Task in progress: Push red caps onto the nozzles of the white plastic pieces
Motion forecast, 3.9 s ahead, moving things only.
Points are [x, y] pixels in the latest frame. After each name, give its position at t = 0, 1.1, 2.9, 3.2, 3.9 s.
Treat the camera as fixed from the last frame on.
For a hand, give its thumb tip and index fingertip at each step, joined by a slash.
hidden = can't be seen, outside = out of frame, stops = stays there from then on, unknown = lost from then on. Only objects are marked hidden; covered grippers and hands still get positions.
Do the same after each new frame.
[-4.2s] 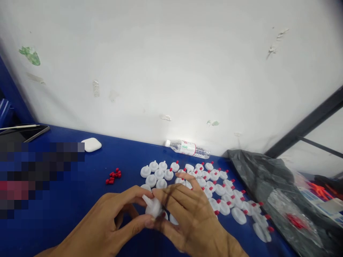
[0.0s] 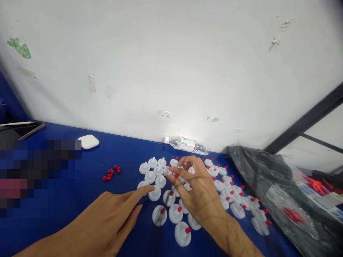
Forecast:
white plastic nozzle piece: [154, 193] [154, 193] [160, 193] [161, 193] [149, 199]
small red cap: hidden hidden hidden [134, 187] [134, 175]
left hand: [130, 201]/[157, 183] [126, 206]/[159, 191] [93, 188]/[117, 179] [122, 184]/[128, 194] unknown
right hand: [172, 171]/[166, 170] [176, 172]/[168, 176] [157, 194]/[152, 195] [166, 192]/[145, 190] [151, 208]/[143, 205]

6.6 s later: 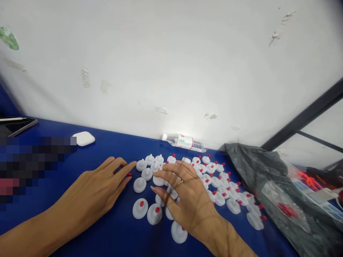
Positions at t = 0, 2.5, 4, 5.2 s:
white plastic nozzle piece: [140, 185] [140, 185] [145, 183] [155, 185]
small red cap: [130, 174] [147, 184] hidden hidden
left hand: [123, 174]/[133, 171] [128, 185]/[138, 185] [136, 181]/[138, 186] unknown
right hand: [157, 182]/[150, 178] [160, 187]/[145, 181] [161, 183]/[157, 192] [152, 187]/[151, 178]

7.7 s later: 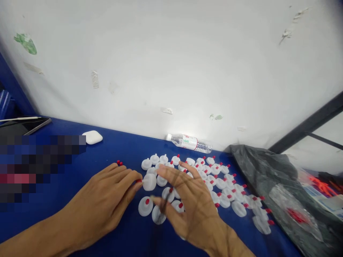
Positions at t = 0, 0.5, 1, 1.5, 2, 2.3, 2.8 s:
white plastic nozzle piece: [150, 182] [142, 188] stops
left hand: [132, 179]/[139, 194] [133, 182]/[146, 186] [118, 166]/[122, 165] [127, 166]/[131, 167] [139, 178]/[146, 177] stops
right hand: [158, 191]/[154, 177] [159, 194]/[148, 175] [153, 199]/[145, 175] [153, 197]/[145, 175] [149, 198]/[143, 181] [153, 194]/[147, 176] [164, 185]/[149, 182]

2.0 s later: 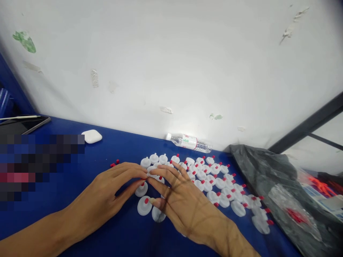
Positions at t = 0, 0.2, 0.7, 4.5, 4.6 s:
white plastic nozzle piece: [145, 206] [145, 206] [145, 206] [141, 214] [144, 207]
left hand: [138, 178]/[145, 177] [139, 177]/[146, 175] [138, 178]/[145, 176] [128, 180]/[142, 186] [126, 174]/[140, 183]
right hand: [148, 197]/[142, 180] [152, 193]/[146, 176] [163, 185]/[148, 181] [130, 217]/[131, 189] [135, 209]/[138, 185]

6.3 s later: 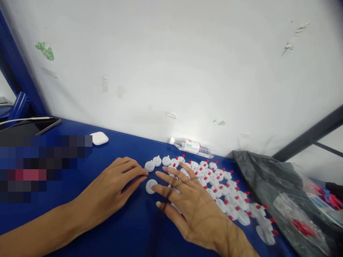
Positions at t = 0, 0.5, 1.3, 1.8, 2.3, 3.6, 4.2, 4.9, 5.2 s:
white plastic nozzle piece: [151, 186] [149, 190] [146, 196] [146, 197] [147, 194] [155, 202] [154, 186] [145, 192] [145, 192]
left hand: [138, 173]/[148, 175] [143, 186]/[157, 194] [149, 188]/[153, 195] [149, 187]/[152, 194] [148, 180]/[147, 186] unknown
right hand: [157, 201]/[148, 192] [140, 228]/[141, 204] [132, 235]/[139, 202] [131, 233]/[139, 204] [141, 206]/[156, 180] [155, 203]/[149, 192] [153, 194]/[150, 176] [160, 174]/[157, 157] [159, 165]/[158, 158]

